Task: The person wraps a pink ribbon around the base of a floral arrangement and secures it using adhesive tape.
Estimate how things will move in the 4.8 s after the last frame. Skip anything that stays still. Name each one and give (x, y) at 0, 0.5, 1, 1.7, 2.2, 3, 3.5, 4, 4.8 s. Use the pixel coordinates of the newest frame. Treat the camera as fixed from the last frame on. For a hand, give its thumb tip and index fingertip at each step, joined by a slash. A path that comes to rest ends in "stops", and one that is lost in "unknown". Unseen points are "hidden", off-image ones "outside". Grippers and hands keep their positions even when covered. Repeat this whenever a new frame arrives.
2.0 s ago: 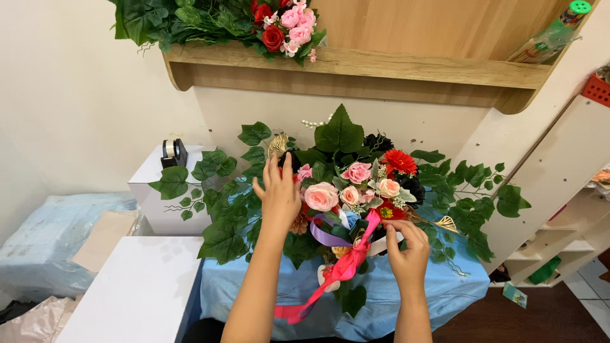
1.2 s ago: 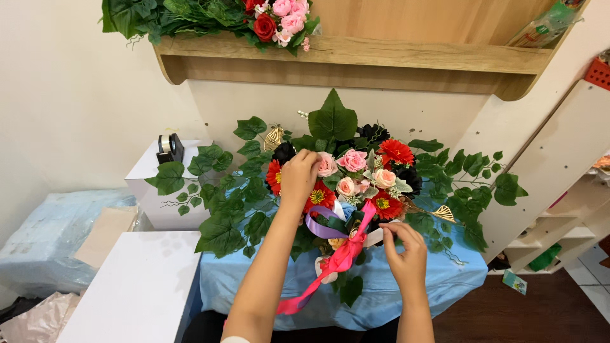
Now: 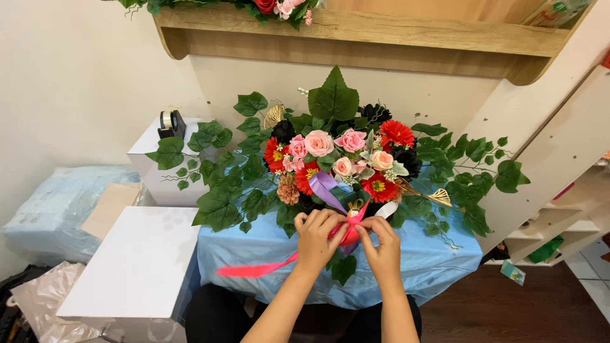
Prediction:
pink satin ribbon: (349, 231) (359, 228) (357, 229) (347, 247) (347, 265) (348, 252) (401, 240) (420, 293) (378, 238)
white round spool: hidden hidden hidden hidden hidden hidden hidden (406, 284) (414, 240)
green bow with purple and white ribbons: (351, 208) (344, 204) (344, 204) (330, 217) (338, 220) (325, 223) (323, 222) (370, 167) (371, 162)
left hand: (346, 223)/(346, 222) (345, 226)/(343, 228) (324, 223)/(325, 223) (314, 218)/(312, 216) (333, 232)/(336, 229) (338, 224)/(334, 228) (331, 226)/(338, 224) (374, 166)/(379, 175) (339, 130)/(342, 127)
right hand: (355, 226)/(356, 228) (387, 216)/(383, 217) (391, 218)/(392, 216) (352, 252)/(351, 224) (352, 233)/(346, 233) (364, 230)/(360, 225) (438, 231)/(442, 233) (448, 254)/(439, 277) (417, 193)/(416, 195)

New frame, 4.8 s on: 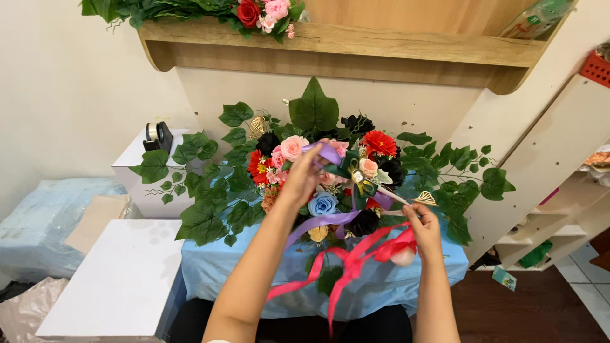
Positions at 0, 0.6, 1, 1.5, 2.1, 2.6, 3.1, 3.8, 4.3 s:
pink satin ribbon: (367, 252) (368, 248) (369, 249) (367, 251) (368, 253) (367, 254) (371, 256) (379, 264) (356, 257)
white round spool: (403, 254) (386, 249) (386, 250) (387, 249) (384, 253) (386, 254) (388, 259) (393, 273) (361, 268)
green bow with purple and white ribbons: (357, 176) (331, 169) (337, 180) (338, 184) (328, 178) (326, 174) (346, 193) (344, 187) (340, 180)
left hand: (323, 145)/(327, 142) (277, 119)/(275, 119) (294, 143)/(294, 126) (290, 173)/(293, 143) (259, 137)/(269, 140) (274, 127)/(268, 132) (276, 126)/(279, 128) (271, 120)/(274, 119) (363, 259)/(359, 214)
right hand: (406, 206)/(405, 207) (392, 197)/(388, 198) (398, 198)/(395, 199) (399, 199)/(397, 200) (391, 199)/(389, 202) (390, 203)/(388, 204) (404, 208)/(402, 212) (410, 229)/(411, 224) (386, 213)/(366, 213)

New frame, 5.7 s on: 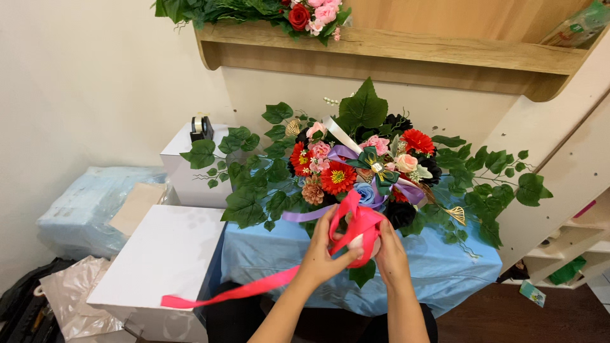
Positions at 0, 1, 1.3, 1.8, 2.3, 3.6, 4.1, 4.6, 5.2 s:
pink satin ribbon: (358, 224) (385, 248) (384, 275) (355, 270) (351, 258) (337, 243) (353, 228) (371, 222) (359, 221)
white round spool: (363, 247) (325, 222) (306, 217) (352, 250) (344, 240) (329, 236) (348, 230) (367, 222) (371, 225)
left hand: (360, 250)/(338, 206) (319, 236)/(320, 213) (304, 221)/(299, 207) (348, 251)/(351, 236) (340, 240)/(339, 226) (330, 243)/(324, 218) (346, 234)/(343, 208) (364, 227)/(357, 199) (365, 226)/(361, 216)
right hand: (385, 220)/(368, 210) (501, 265)/(489, 264) (558, 282)/(519, 274) (367, 254)/(363, 237) (365, 249)/(362, 240) (407, 201)/(386, 181) (386, 213)/(387, 192) (370, 240)/(376, 215) (364, 230)/(369, 224)

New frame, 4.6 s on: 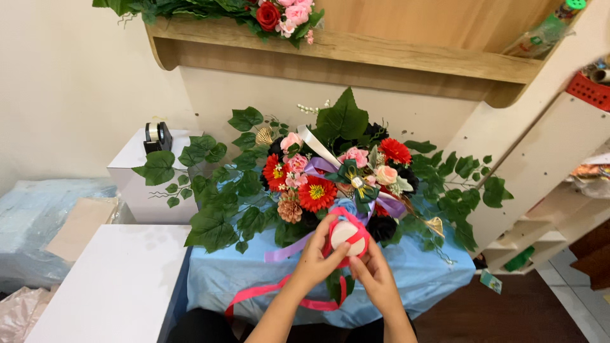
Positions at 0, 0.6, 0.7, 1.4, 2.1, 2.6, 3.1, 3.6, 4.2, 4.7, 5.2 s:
pink satin ribbon: (353, 238) (343, 242) (347, 243) (329, 246) (288, 254) (283, 255) (312, 279) (271, 268) (251, 296) (252, 294) (305, 232)
white round spool: (348, 238) (355, 246) (357, 249) (336, 224) (318, 195) (370, 199) (367, 218) (350, 227) (340, 229) (357, 236) (403, 244)
left hand: (347, 245)/(336, 214) (350, 248)/(345, 237) (347, 249)/(348, 243) (334, 287)/(329, 262) (242, 322)/(252, 334) (117, 327)/outside (273, 299)/(259, 302) (363, 236)/(345, 206) (345, 241)/(335, 219) (337, 237)/(334, 251) (303, 218)/(299, 234)
right hand: (353, 258)/(357, 229) (348, 251)/(352, 243) (347, 253)/(356, 244) (343, 215)/(363, 189) (327, 181)/(343, 156) (385, 190)/(389, 172) (380, 209)/(366, 203) (354, 225)/(353, 210) (355, 265)/(354, 215) (365, 240)/(357, 230) (418, 244)/(398, 234)

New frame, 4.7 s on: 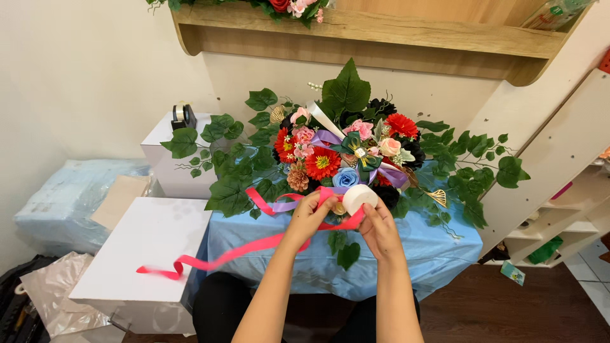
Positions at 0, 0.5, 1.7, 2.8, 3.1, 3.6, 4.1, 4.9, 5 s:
pink satin ribbon: (262, 244) (311, 194) (280, 247) (361, 216) (371, 216) (380, 216) (349, 222) (345, 228) (347, 228)
white round spool: (359, 199) (401, 206) (366, 217) (321, 202) (320, 198) (314, 197) (302, 201) (333, 217) (333, 217)
left hand: (338, 196)/(336, 210) (310, 182)/(307, 197) (368, 240)/(360, 199) (325, 210)/(315, 208) (320, 202)/(312, 204) (315, 202)/(308, 200) (302, 206)/(299, 205) (334, 222)/(328, 217) (335, 222)/(327, 219)
right hand: (366, 202)/(359, 194) (416, 205)/(397, 196) (374, 216)/(367, 209) (394, 216)/(385, 228) (419, 224)/(421, 243) (443, 224)/(434, 237) (410, 225)/(408, 214) (350, 230)/(345, 225) (354, 228)/(348, 225)

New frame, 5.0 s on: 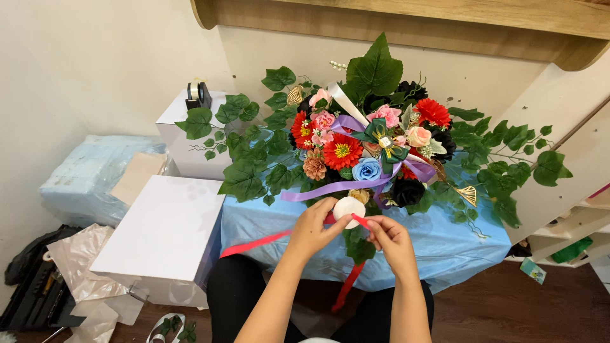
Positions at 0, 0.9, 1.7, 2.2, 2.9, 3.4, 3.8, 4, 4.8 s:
pink satin ribbon: (362, 222) (359, 233) (355, 239) (359, 238) (394, 224) (369, 248) (340, 260) (353, 248) (400, 220)
white round spool: (349, 212) (344, 233) (338, 231) (340, 228) (319, 211) (335, 217) (340, 225) (335, 220) (321, 208)
left hand: (350, 217)/(342, 213) (348, 244)/(339, 233) (339, 237)/(337, 228) (342, 232)/(337, 228) (320, 215)/(311, 213) (339, 225)/(327, 217) (346, 233)/(332, 225) (339, 226)/(326, 222) (325, 213)/(313, 211)
right hand: (369, 222)/(363, 218) (358, 229)/(358, 228) (361, 230)/(356, 224) (346, 231)/(349, 221) (482, 230)/(475, 231) (401, 229)/(406, 216) (353, 237)/(346, 225) (370, 230)/(361, 229) (468, 232)/(462, 230)

